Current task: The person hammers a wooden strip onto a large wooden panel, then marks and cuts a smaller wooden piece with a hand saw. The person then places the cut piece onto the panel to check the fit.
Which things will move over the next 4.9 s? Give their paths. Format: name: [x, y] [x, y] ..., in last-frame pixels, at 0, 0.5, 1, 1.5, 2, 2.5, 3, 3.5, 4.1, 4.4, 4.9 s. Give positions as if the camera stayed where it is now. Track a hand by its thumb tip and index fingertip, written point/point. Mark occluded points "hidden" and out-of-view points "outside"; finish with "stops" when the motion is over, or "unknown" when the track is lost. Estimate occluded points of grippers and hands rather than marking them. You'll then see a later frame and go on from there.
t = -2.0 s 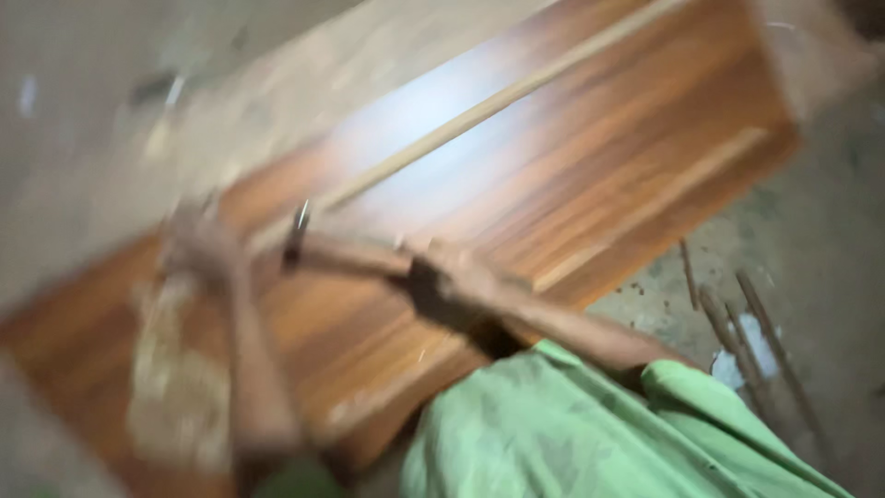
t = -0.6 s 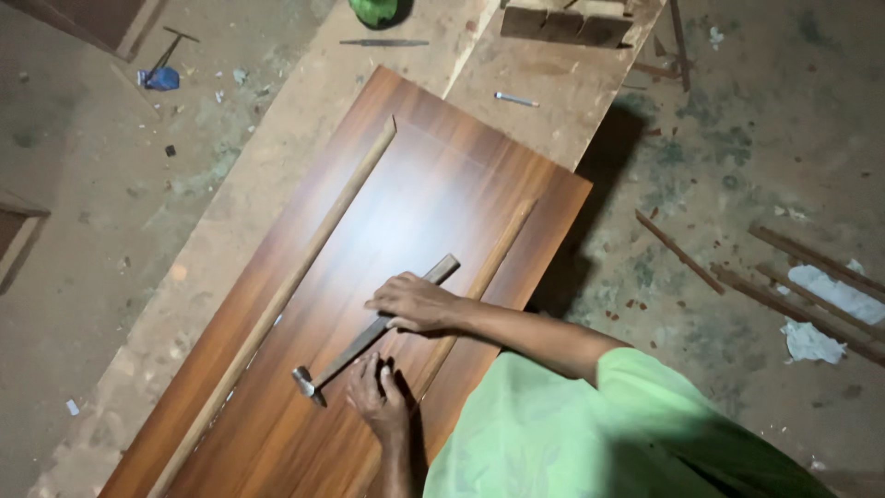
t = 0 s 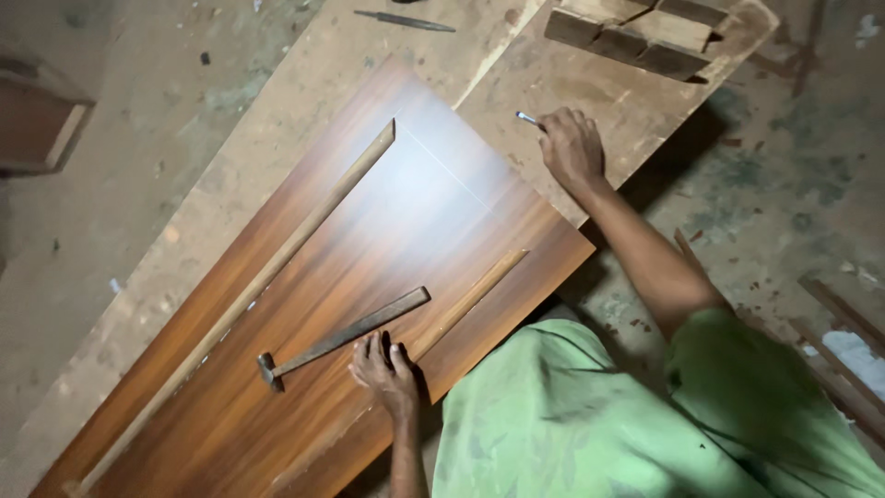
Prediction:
white and blue pencil: [534, 122] [551, 97] stops
metal file: [405, 21] [405, 21] [405, 21] [405, 21] [405, 21] [405, 21] [416, 27] [469, 85] [449, 136] [478, 135] [505, 104]
left hand: [394, 350]/[377, 337] [400, 375]/[380, 367] [401, 374]/[384, 364] [400, 381]/[385, 371] [398, 375]/[381, 366] [441, 361]/[416, 365] [453, 332]/[428, 334] [456, 122]/[435, 106] [455, 130]/[468, 130] [426, 105]/[445, 107] [492, 86]/[496, 81]
right hand: [543, 144]/[540, 130] [494, 132]/[490, 133] [480, 135]/[482, 131] [495, 134]/[495, 131] [483, 136]/[483, 135] [482, 3]/outside [449, 42]/[452, 40] [489, 78]/[488, 73] [499, 174]/[491, 182] [519, 168]/[509, 177] [545, 147]/[535, 142]

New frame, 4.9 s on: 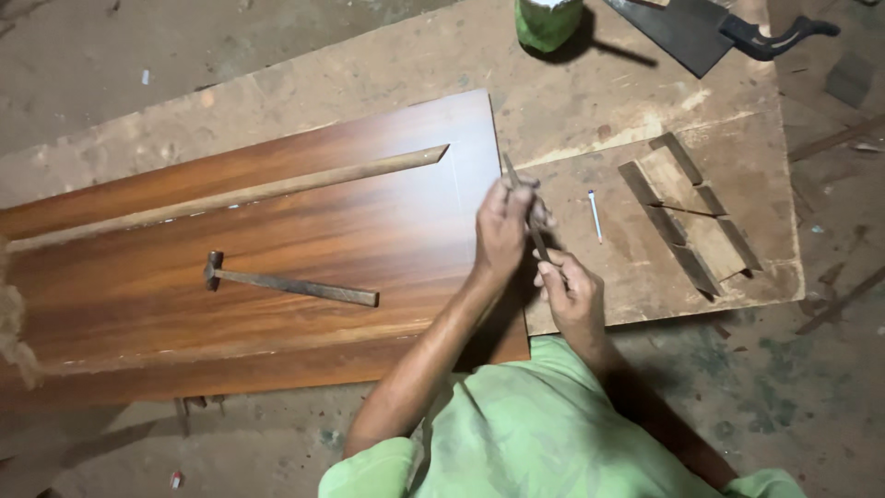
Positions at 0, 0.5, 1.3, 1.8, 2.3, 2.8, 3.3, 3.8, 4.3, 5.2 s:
metal file: [528, 214] [531, 220] [532, 217] [532, 220] [538, 206] [538, 195] [438, 75] [458, 58] stops
green glue container with stick: [548, 22] [548, 22] [548, 22] [548, 22] [548, 22] [548, 22] [548, 22] outside outside [539, 13]
left hand: [528, 190]/[538, 184] [518, 189]/[539, 177] [522, 207]/[533, 191] [535, 216]/[540, 200] [537, 212]/[551, 206] [540, 216]/[545, 206] [444, 223]/[420, 202] [453, 220]/[431, 196] [453, 217]/[433, 195] [461, 222]/[442, 198]
right hand: [547, 265]/[543, 253] [548, 268]/[548, 255] [548, 269]/[554, 258] [553, 263]/[566, 261] [554, 263]/[557, 257] [555, 248]/[559, 243] [462, 80]/[469, 80] [516, 63]/[580, 13] [535, 48]/[593, 1] [524, 64]/outside

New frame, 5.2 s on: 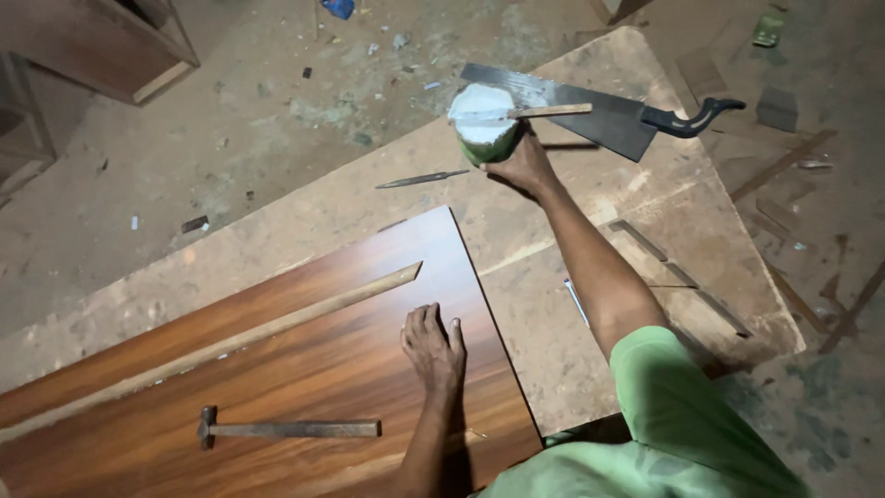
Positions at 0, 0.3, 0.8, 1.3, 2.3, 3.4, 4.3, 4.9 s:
white and blue pencil: [575, 300] [575, 300] [575, 300] [575, 300] [575, 300] [608, 288] [563, 420] outside
wooden miter box: [672, 286] [672, 286] [672, 286] [659, 267] [750, 262] [714, 242] stops
left hand: [456, 322]/[432, 304] [457, 316]/[434, 301] [460, 320]/[441, 303] [464, 452]/[464, 437] [664, 399]/[657, 382] [637, 437]/[627, 420] [347, 411]/[330, 398] [526, 417]/[531, 398]
right hand: [483, 168]/[512, 108] [502, 216]/[532, 172] [564, 413]/[567, 385] [670, 308]/[719, 252] [789, 295]/[732, 290] [648, 298]/[640, 278] [558, 429]/[556, 421] outside

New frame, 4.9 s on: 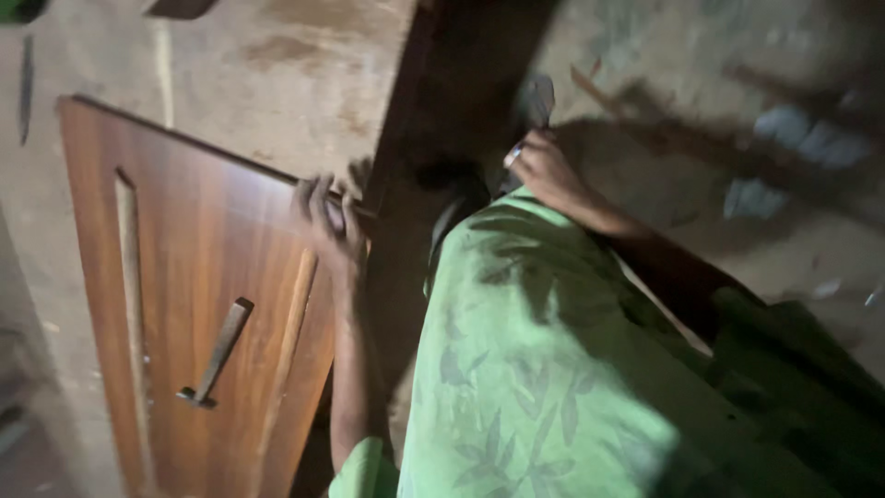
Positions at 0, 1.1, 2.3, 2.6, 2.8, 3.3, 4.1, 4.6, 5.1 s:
white and blue pencil: [514, 155] hidden hidden hidden hidden [617, 111] [350, 135] [321, 16] [321, 16]
metal file: [25, 90] [25, 90] [25, 90] [25, 90] [25, 90] [25, 90] [25, 90] [162, 124] [167, 122]
short mitered wooden strip: hidden hidden hidden outside outside [587, 140] [360, 295] [330, 285] [352, 264]
left hand: [344, 197]/[325, 180] outside outside [298, 52]/outside [231, 142]/[176, 104] [556, 160]/[539, 101] [389, 309]/[377, 304] [358, 306]/[340, 304] [372, 279]/[369, 275]
right hand: [508, 161]/[512, 160] [560, 48]/[570, 34] outside outside outside [581, 143]/[615, 112] [383, 142]/[363, 126] [174, 110]/[144, 122] [215, 126]/[217, 120]

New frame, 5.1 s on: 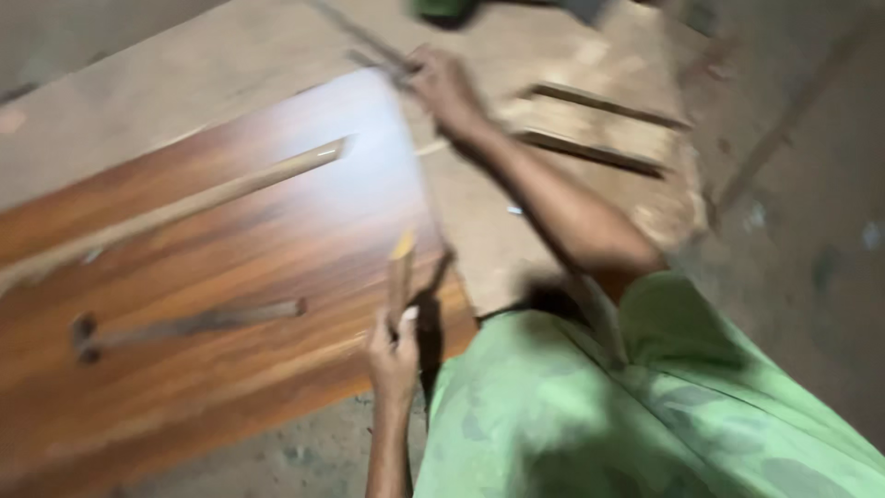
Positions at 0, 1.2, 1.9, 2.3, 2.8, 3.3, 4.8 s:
metal file: [366, 37] [781, 188] [772, 170] [757, 197] [739, 174] [749, 175] [759, 151]
short mitered wooden strip: [400, 284] [656, 223] [646, 227] [648, 226] stops
left hand: [407, 312]/[402, 306] [664, 227]/[652, 214] [657, 226]/[646, 216] stops
right hand: [414, 85]/[415, 83] [712, 228]/[699, 207] [708, 223]/[697, 199] [701, 232]/[685, 210] [706, 234]/[690, 211] [705, 229]/[690, 205] [709, 215]/[698, 189]

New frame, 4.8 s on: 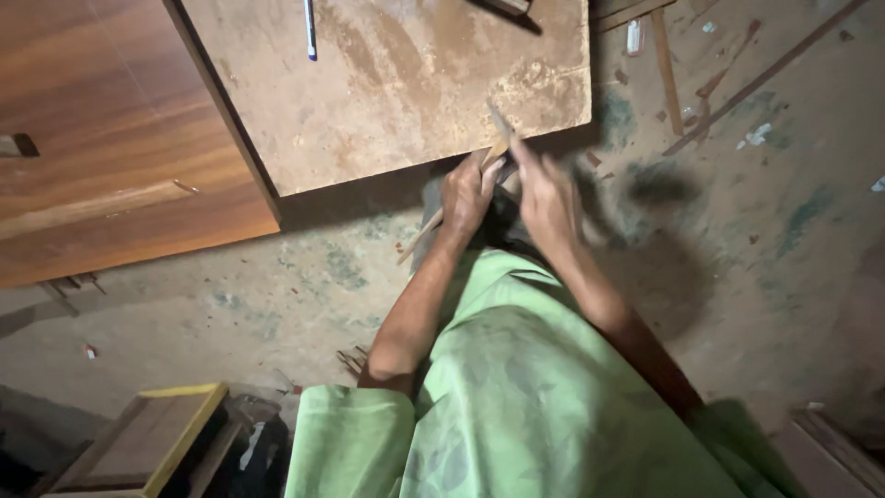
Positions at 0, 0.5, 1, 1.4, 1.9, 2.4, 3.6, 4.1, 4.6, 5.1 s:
metal file: [502, 125] [501, 170] [499, 107] [502, 169] [494, 114] [501, 113] [494, 101] [506, 156] [496, 118] [490, 91]
short mitered wooden strip: [489, 158] [484, 164] [492, 155] [487, 167] [490, 161] [490, 144] [490, 143] [492, 150] [493, 149] [494, 139]
right hand: [526, 175]/[518, 140] [524, 189]/[511, 155] [526, 172]/[518, 137] [528, 186]/[514, 156] [520, 175]/[513, 144] [526, 167]/[515, 135] [526, 170]/[517, 138] [534, 174]/[518, 143] [528, 163]/[513, 126] [526, 153]/[512, 122]

